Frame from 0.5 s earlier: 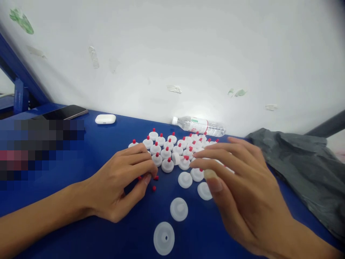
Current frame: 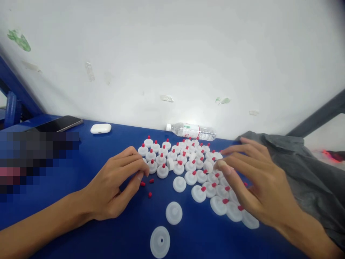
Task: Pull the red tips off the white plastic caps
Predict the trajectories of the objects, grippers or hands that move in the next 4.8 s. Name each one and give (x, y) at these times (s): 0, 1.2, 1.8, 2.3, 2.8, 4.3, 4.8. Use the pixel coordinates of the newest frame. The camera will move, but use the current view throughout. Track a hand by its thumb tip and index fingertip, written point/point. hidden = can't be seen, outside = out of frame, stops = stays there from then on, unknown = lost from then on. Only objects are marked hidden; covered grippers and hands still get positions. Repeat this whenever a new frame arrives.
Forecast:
left hand: (140, 173)/(147, 181) (123, 145)/(133, 143) (135, 149)/(138, 144) stops
right hand: (219, 165)/(217, 172) (259, 156)/(236, 164) (225, 154)/(216, 159) (214, 158)/(208, 163) (221, 153)/(219, 147) unknown

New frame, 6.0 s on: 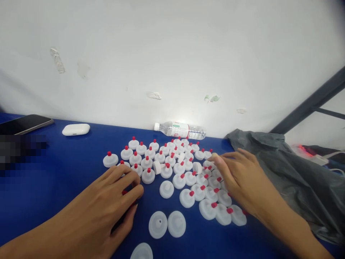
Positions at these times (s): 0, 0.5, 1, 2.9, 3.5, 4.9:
white plastic cap: hidden (216, 169) (184, 254) stops
white plastic cap: hidden hidden hidden (204, 196) (178, 199) (178, 199)
left hand: (133, 201)/(137, 207) (133, 200)/(143, 202) (129, 193)/(140, 200) (131, 208)/(126, 235) (138, 200)/(142, 211) unknown
right hand: (212, 160)/(211, 170) (207, 195)/(198, 198) (185, 247)/(175, 247) (177, 215)/(185, 202) (190, 193)/(183, 184) unknown

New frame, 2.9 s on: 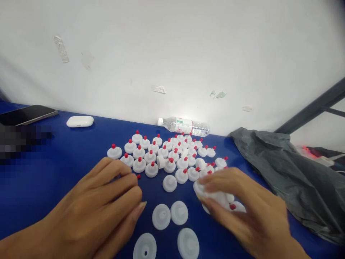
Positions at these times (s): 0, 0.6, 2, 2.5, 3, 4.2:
white plastic cap: (208, 191) (182, 193) stops
white plastic cap: hidden hidden hidden hidden (209, 176) (181, 177)
left hand: (136, 198)/(132, 224) (142, 192)/(146, 203) unknown
right hand: (182, 207)/(189, 195) (194, 188)/(187, 178) unknown

